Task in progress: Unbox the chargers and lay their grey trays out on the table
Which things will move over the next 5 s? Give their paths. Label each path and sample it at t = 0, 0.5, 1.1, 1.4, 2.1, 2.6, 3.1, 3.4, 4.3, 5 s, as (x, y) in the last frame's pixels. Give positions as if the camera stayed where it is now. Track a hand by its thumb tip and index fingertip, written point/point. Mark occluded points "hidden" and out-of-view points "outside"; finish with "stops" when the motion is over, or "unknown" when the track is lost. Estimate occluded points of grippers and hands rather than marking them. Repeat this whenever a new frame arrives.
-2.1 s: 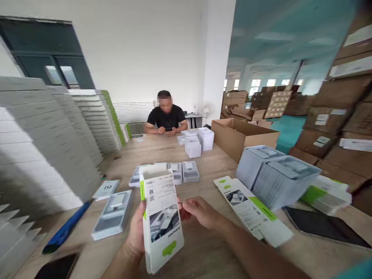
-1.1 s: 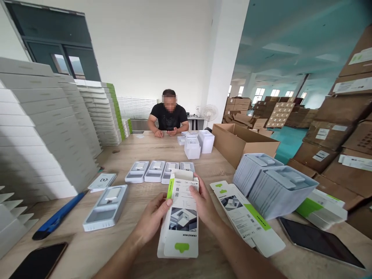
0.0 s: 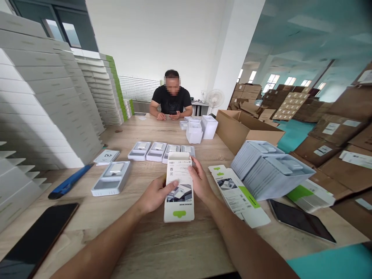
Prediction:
white and green charger box: (179, 188) (180, 189) (180, 189) (179, 191) (178, 198) (174, 202) (174, 202) (175, 200) (177, 198) (175, 192)
left hand: (179, 181)/(180, 179) (179, 180)/(180, 178) (179, 182)/(180, 187) (175, 176)/(171, 164) (172, 174)/(169, 165) (170, 174)/(171, 169) (170, 175)/(171, 169) stops
right hand: (190, 165)/(190, 156) (190, 165)/(190, 155) (191, 164)/(188, 158) (191, 164)/(187, 163) (187, 167)/(182, 168) (187, 167)/(184, 175) (188, 166)/(181, 172) (187, 167)/(180, 172) (187, 166)/(180, 167) (187, 166)/(181, 163)

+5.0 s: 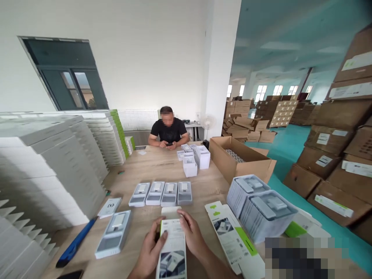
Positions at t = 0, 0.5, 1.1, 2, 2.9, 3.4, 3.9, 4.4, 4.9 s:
white and green charger box: (172, 248) (172, 247) (173, 237) (173, 247) (177, 254) stops
right hand: (182, 216)/(177, 210) (181, 217)/(177, 211) (181, 217)/(176, 212) (182, 216)/(177, 212) (181, 216)/(177, 214) (181, 217)/(178, 212) (180, 222)/(178, 215) (180, 224)/(178, 216) (180, 225)/(178, 217)

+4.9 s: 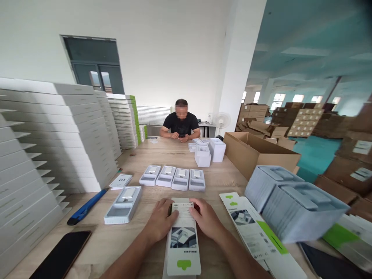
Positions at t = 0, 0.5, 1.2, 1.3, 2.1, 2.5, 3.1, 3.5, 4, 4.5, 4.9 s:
white and green charger box: (183, 236) (184, 236) (182, 235) (182, 235) (182, 234) (182, 234) (182, 234) (181, 234) (173, 227) (181, 236) (174, 241)
left hand: (176, 210)/(177, 206) (176, 210)/(176, 206) (177, 209)/(177, 206) (177, 208)/(177, 206) (177, 210)/(177, 206) (177, 209)/(177, 206) (178, 209)/(177, 205) (179, 206)/(177, 199) (173, 201)/(171, 188) (174, 205)/(174, 197) (176, 211)/(181, 201)
right hand: (192, 207)/(189, 200) (192, 208)/(189, 201) (192, 208)/(189, 199) (192, 208)/(189, 199) (192, 208)/(189, 201) (192, 209)/(189, 200) (192, 209)/(189, 200) (192, 207)/(190, 193) (192, 209)/(190, 189) (199, 197)/(194, 199) (195, 203)/(191, 193)

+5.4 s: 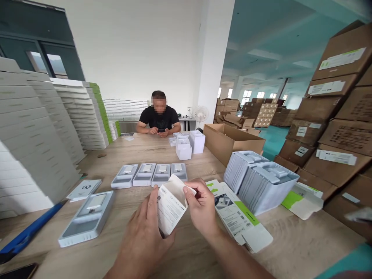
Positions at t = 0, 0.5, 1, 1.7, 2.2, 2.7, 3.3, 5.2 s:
white and green charger box: (169, 209) (162, 213) (157, 215) (151, 212) (153, 216) (157, 218) (151, 205) hidden
small white leaflet: (84, 188) (84, 188) (84, 188) (84, 188) (84, 188) (84, 188) (84, 188) (81, 195)
left hand: (166, 224)/(156, 188) (152, 223)/(158, 192) (153, 222)/(159, 190) (149, 218)/(153, 192) (150, 224)/(161, 195) (151, 225)/(162, 191) (158, 210)/(145, 179) unknown
right hand: (186, 189)/(183, 188) (181, 190)/(183, 193) (172, 199)/(171, 201) (172, 203)/(170, 197) (168, 201)/(170, 206) (168, 204)/(164, 205) (163, 209)/(157, 192) (77, 203)/(81, 195)

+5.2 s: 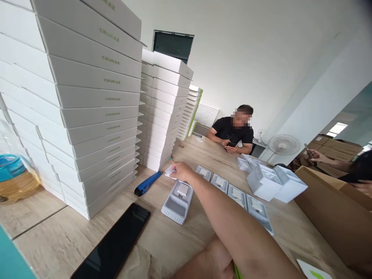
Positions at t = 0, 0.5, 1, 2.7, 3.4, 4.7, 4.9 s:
white and green charger box: hidden hidden (247, 245) hidden outside (269, 249) (269, 256)
small white leaflet: (170, 170) (171, 171) (248, 185) hidden hidden hidden hidden
right hand: (169, 176)/(171, 171) (171, 171)/(175, 172) (258, 178)/(256, 190) outside/(325, 254) outside/(308, 278) (305, 270)/(284, 241) outside/(279, 248)

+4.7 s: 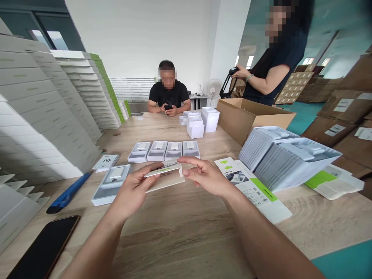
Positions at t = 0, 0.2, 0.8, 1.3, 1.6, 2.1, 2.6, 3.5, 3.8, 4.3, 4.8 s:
white and green charger box: (165, 175) (167, 179) (171, 178) (173, 177) (168, 178) (170, 181) (169, 176) (168, 184) (168, 181) (165, 175) (173, 165)
left hand: (160, 172)/(164, 165) (164, 181)/(165, 168) (160, 173)/(164, 166) (159, 176)/(163, 167) (156, 176)/(158, 170) (164, 185)/(161, 177) (161, 174)/(158, 171) (165, 181)/(167, 175) (164, 176)/(171, 172) (162, 169)/(166, 168) (168, 178)/(169, 164)
right hand: (182, 173)/(176, 163) (178, 183)/(175, 169) (178, 178)/(175, 176) (181, 172)/(172, 169) (179, 177)/(170, 170) (177, 182)/(170, 178) (176, 178)/(171, 174) (176, 178)/(174, 179) (178, 178)/(172, 172) (181, 178)/(173, 163) (183, 167)/(181, 162)

